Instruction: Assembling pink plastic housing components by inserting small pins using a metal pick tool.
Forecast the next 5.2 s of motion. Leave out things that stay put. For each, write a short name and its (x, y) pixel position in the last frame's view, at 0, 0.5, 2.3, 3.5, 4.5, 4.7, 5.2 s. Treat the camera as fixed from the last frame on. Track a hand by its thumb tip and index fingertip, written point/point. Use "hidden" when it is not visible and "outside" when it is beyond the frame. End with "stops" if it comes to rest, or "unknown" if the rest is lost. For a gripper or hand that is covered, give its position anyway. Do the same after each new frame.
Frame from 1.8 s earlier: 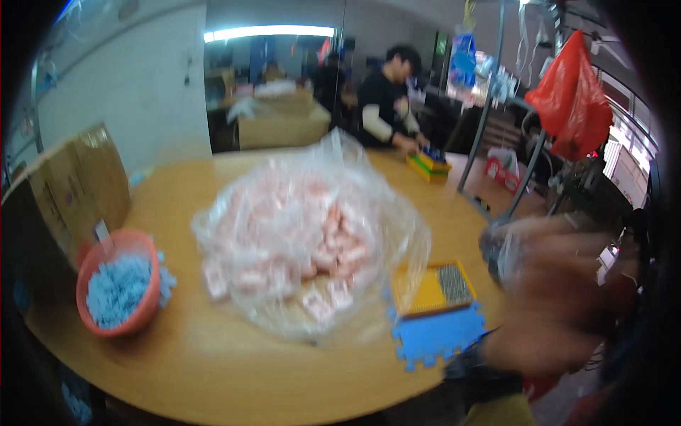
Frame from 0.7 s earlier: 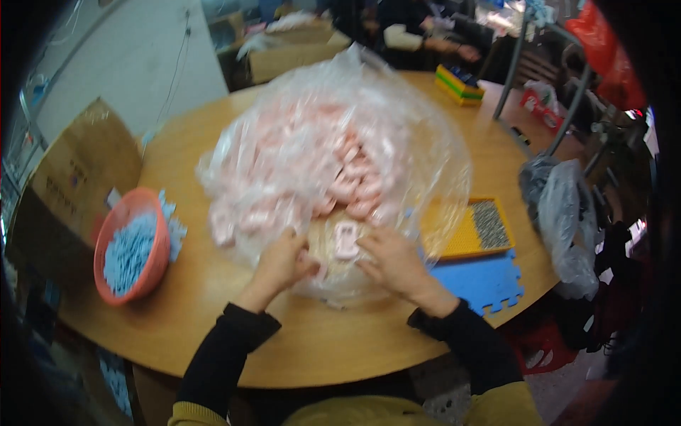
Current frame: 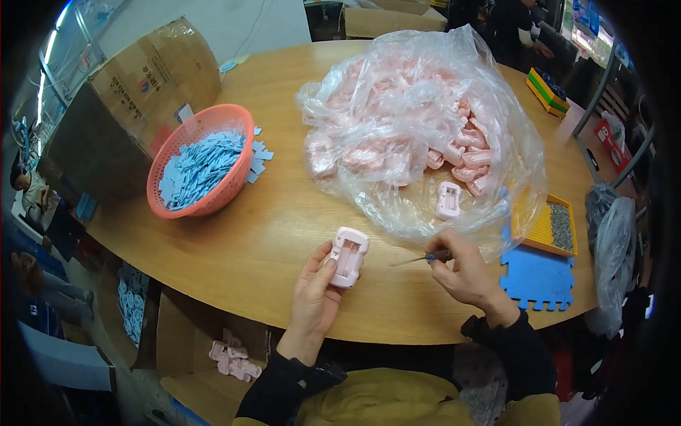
pink plastic housing: (348, 257) (344, 272) (317, 261) (403, 286) (408, 287) (410, 289) (407, 294)
metal pick tool: (426, 258) (370, 248) hidden (465, 260) (436, 281) stops
left hand: (332, 261)/(334, 242) (328, 275)/(332, 261) (323, 272)/(307, 241) (398, 273)/(413, 265) (411, 285)/(409, 255) stops
right hand: (435, 265)/(430, 254) (376, 257)/(373, 252) (412, 216)/(398, 212) (439, 276)/(441, 255) (436, 299)/(430, 279) (439, 297)/(434, 277) (433, 298)/(433, 285)

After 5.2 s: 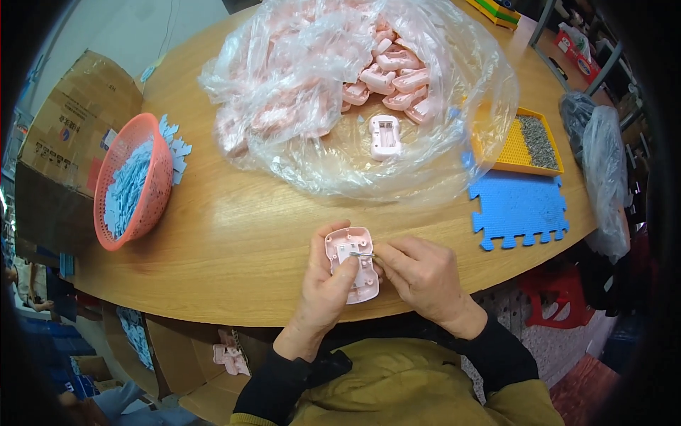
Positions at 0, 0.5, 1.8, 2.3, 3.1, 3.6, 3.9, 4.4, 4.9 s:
pink plastic housing: (352, 264) (347, 262) (352, 274) (349, 278) (339, 235) (355, 210) (352, 213) (371, 215) (357, 225)
metal pick tool: (372, 256) (364, 255) (381, 241) (378, 247) (390, 219) (396, 203) (388, 210) hidden hidden
left hand: (355, 256)/(345, 222) (350, 259)/(341, 225) (346, 264)/(348, 230) (343, 267)/(344, 237) (318, 216)/(327, 194) (316, 221)/(312, 194) (327, 216)/(318, 202) (338, 209)/(336, 206) (335, 221)/(324, 214)
right hand: (386, 262)/(380, 247) (380, 264)/(376, 253) (360, 262)/(361, 238) (357, 264)/(359, 241) (344, 266)/(347, 219) (392, 202)/(372, 207) (380, 215)/(365, 212) (396, 225)/(387, 214) (373, 235)/(368, 228)

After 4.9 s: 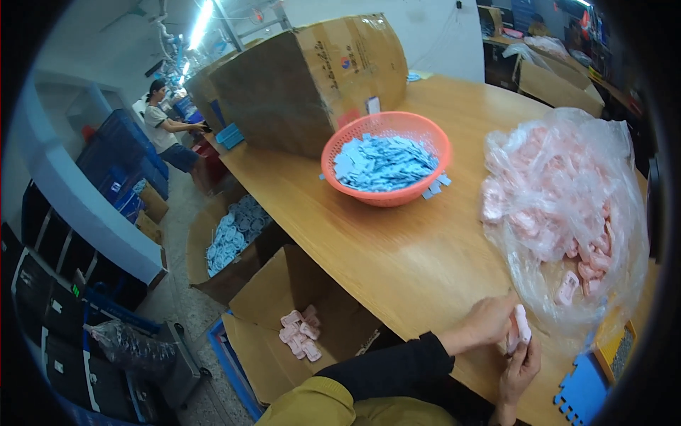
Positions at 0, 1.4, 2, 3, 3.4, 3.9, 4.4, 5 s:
pink plastic housing: (518, 328) (445, 313) (449, 304) (500, 339) hidden hidden hidden (510, 369)
metal pick tool: hidden (484, 329) (465, 338) hidden hidden hidden hidden (548, 364)
left hand: (509, 316)/(506, 307) (442, 301)/(450, 285) (450, 294)/(456, 273) (487, 344)/(493, 340) (500, 351)/(507, 338) (505, 350)/(514, 344) (517, 357)/(522, 348) (513, 364)/(526, 343)
right hand: (523, 340)/(520, 335) (482, 339)/(487, 333) (472, 349)/(476, 347) (503, 380)/(510, 368) (520, 379)/(529, 366) (521, 375)/(528, 364) (519, 360)/(523, 351) (537, 369)/(539, 363)

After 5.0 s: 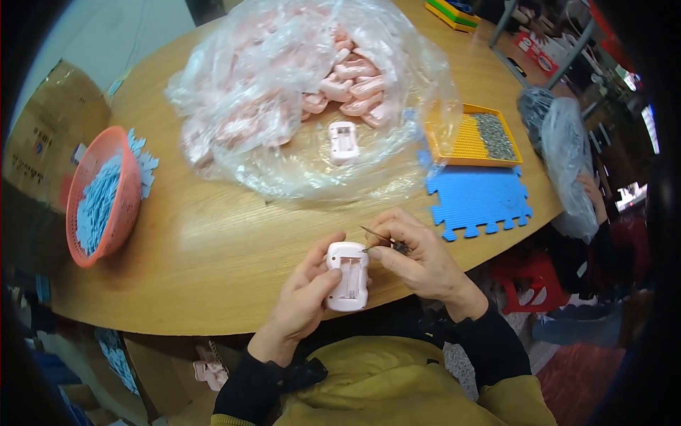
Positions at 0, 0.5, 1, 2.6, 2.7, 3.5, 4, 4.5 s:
pink plastic housing: (347, 276) (335, 280) (330, 278) (248, 278) (252, 275) (305, 248) (318, 255) (308, 249)
metal pick tool: (387, 240) (343, 252) (340, 255) (294, 185) (293, 183) (364, 244) (352, 246) (353, 229)
small metal spring pin: hidden hidden hidden (281, 203) (282, 204) (335, 250) (338, 265) (326, 249)
left hand: (341, 272)/(344, 235) (328, 282)/(325, 238) (323, 283)/(319, 236) (238, 281)/(227, 244) (243, 280)/(231, 241) (318, 251)/(322, 245) (330, 262)/(333, 260) (315, 252)/(320, 247)
right hand: (376, 256)/(372, 248) (348, 262)/(353, 253) (348, 262)/(352, 253) (284, 197)/(284, 198) (287, 200)/(288, 204) (346, 249)/(342, 241) (343, 257)/(337, 246) (334, 250)/(334, 246)

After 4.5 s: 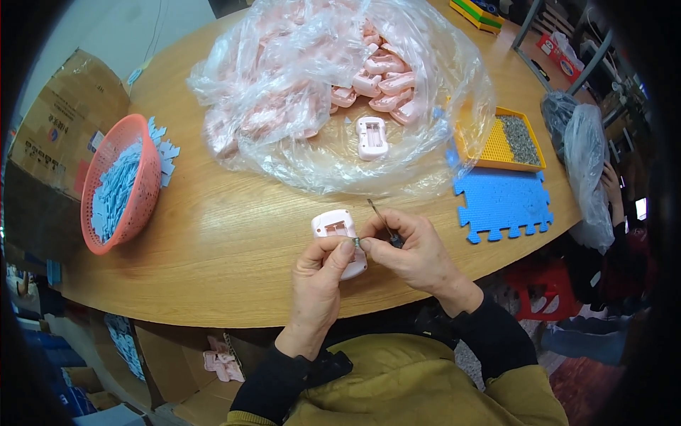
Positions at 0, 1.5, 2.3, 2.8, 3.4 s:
pink plastic housing: (338, 242) (351, 258) (345, 259) (345, 255) (343, 269)
metal pick tool: (385, 224) (345, 235) (324, 246) (334, 224) (331, 239)
left hand: (345, 245)/(350, 241) (348, 265)/(332, 221) (344, 270)/(331, 221) (341, 256)/(329, 215) (342, 275)/(328, 225)
right hand: (365, 244)/(365, 240) (352, 246)/(359, 229) (353, 241)/(359, 235) (356, 234)/(356, 218) (349, 249)/(343, 222)

